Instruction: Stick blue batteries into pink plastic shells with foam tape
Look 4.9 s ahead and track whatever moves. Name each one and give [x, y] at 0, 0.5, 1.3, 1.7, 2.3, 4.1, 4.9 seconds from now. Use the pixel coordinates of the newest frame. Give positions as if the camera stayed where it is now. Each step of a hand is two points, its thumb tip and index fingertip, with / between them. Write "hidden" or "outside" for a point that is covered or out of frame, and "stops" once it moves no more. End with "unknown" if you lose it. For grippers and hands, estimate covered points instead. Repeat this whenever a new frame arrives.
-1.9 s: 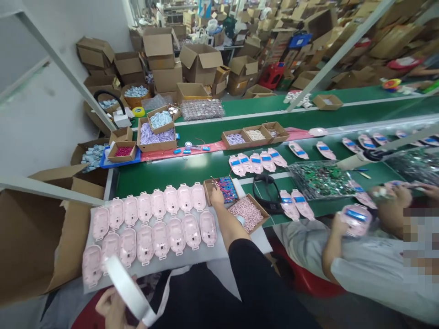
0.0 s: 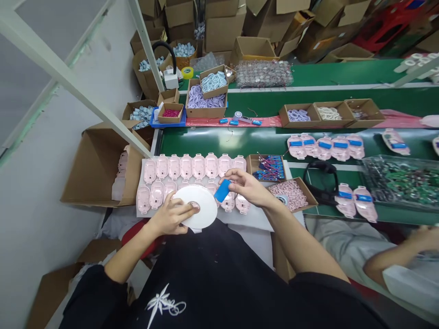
white foam tape roll: [195, 207] [197, 210] [191, 193] [187, 194] [182, 198] [187, 187] [195, 191]
blue battery: [222, 190] [224, 204] [213, 190] [261, 172] [241, 192] [244, 194] [244, 194]
blue battery: hidden hidden hidden hidden hidden [266, 162] [215, 188]
left hand: [186, 223]/[198, 210] [181, 226]/[199, 214] [183, 206]/[195, 198] [184, 208]/[191, 199] [189, 214]/[185, 203] [190, 199]/[190, 186] [185, 201]/[198, 194]
right hand: [225, 189]/[224, 178] [214, 202]/[209, 190] [209, 197]/[214, 185] [249, 172]/[257, 166] [246, 194]/[241, 191] [269, 164]/[269, 161] [212, 192]/[209, 181]

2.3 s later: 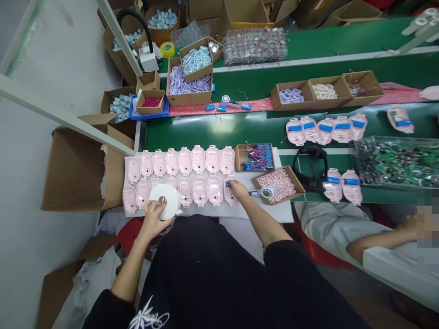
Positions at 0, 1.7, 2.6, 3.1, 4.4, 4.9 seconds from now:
white foam tape roll: [164, 201] [165, 191] [175, 194] [177, 188] hidden hidden
blue battery: hidden [252, 154] [197, 189] [239, 155] [226, 134] [231, 120]
pink plastic shell: [227, 160] [227, 160] [227, 160] [227, 160] [228, 141] [231, 121]
left hand: [171, 217]/[167, 205] [170, 203]/[168, 190] [166, 204]/[178, 196] [168, 199]/[180, 189] unknown
right hand: [233, 187]/[229, 183] [253, 157]/[254, 153] [191, 195]/[188, 182] [230, 152]/[234, 151] [229, 134]/[224, 135] [228, 132]/[226, 128]

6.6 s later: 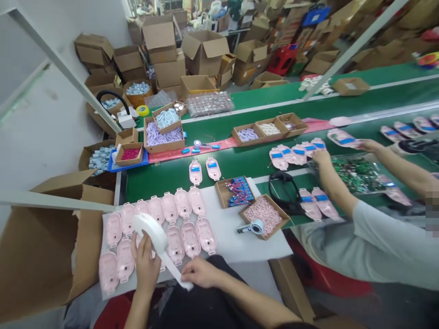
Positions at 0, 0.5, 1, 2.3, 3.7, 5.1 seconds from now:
white foam tape roll: [150, 234] [151, 246] [152, 258] [156, 264] [144, 265] [158, 254]
blue battery: hidden hidden [231, 217] [205, 220] [202, 223] [192, 178]
pink plastic shell: [205, 235] [205, 235] [205, 235] [205, 235] [206, 234] [191, 182]
right hand: [178, 283]/[178, 285] [232, 199]/[230, 199] [236, 206]/[229, 207] [203, 222]/[203, 212] [206, 223]/[199, 218] [235, 203]/[233, 204]

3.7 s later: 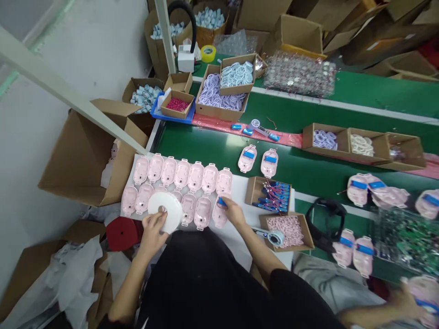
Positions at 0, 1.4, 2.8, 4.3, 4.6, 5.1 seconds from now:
white foam tape roll: [165, 211] [185, 212] [188, 234] [149, 223] [144, 230] [143, 229]
blue battery: [222, 202] [241, 155] stops
pink plastic shell: [220, 212] [239, 159] stops
blue battery: hidden hidden [227, 246] [205, 197] [202, 206] [199, 208]
left hand: [162, 227]/[167, 214] [183, 226]/[184, 215] [172, 244]/[191, 239] [143, 245]/[154, 228] [139, 248]/[148, 232] [138, 247]/[147, 230]
right hand: [226, 204]/[220, 195] [267, 201]/[263, 201] [218, 250]/[215, 224] [202, 200]/[206, 192] [204, 209]/[201, 202] [202, 209]/[199, 204]

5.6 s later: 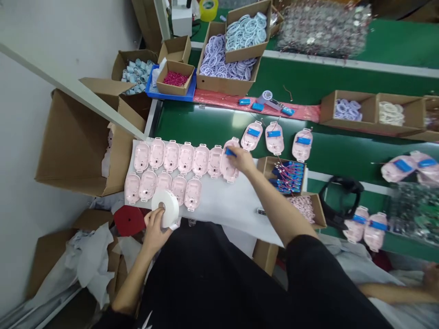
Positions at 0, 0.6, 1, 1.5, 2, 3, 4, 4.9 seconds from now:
white foam tape roll: [165, 207] [171, 198] [163, 178] [166, 210] [168, 210] [167, 214] [166, 224] [186, 235]
blue battery: [230, 153] [245, 129] stops
pink plastic shell: [230, 162] [244, 134] stops
blue battery: [257, 106] [257, 106] [257, 106] [257, 106] [257, 106] [262, 98] [246, 100] [245, 100]
left hand: [170, 223]/[166, 210] [171, 210]/[173, 201] [175, 191]/[163, 178] [177, 221]/[164, 212] [178, 221]/[168, 211] [174, 226]/[166, 216] [172, 237]/[165, 225] [198, 252]/[189, 236]
right hand: [229, 157]/[226, 149] [197, 199]/[194, 193] [209, 221]/[210, 215] [262, 119]/[264, 118] [257, 118]/[258, 119] [252, 103]/[254, 100] [225, 101]/[225, 105] [269, 189]/[270, 186]

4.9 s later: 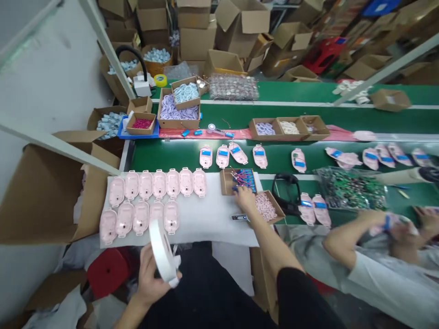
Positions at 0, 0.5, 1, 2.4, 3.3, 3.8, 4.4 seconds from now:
white foam tape roll: [162, 251] [156, 266] [145, 253] [162, 259] [164, 237] [158, 229] [161, 225]
blue battery: hidden hidden hidden [180, 242] [200, 179] [198, 180] hidden
pink plastic shell: [199, 182] [199, 182] [199, 182] [199, 182] [199, 182] [199, 186] [206, 156]
left hand: [175, 266]/[164, 251] [171, 278]/[157, 267] [153, 269]/[146, 256] [147, 265]/[168, 263] [151, 255]/[167, 238] [153, 246]/[162, 230] [162, 242]/[163, 227]

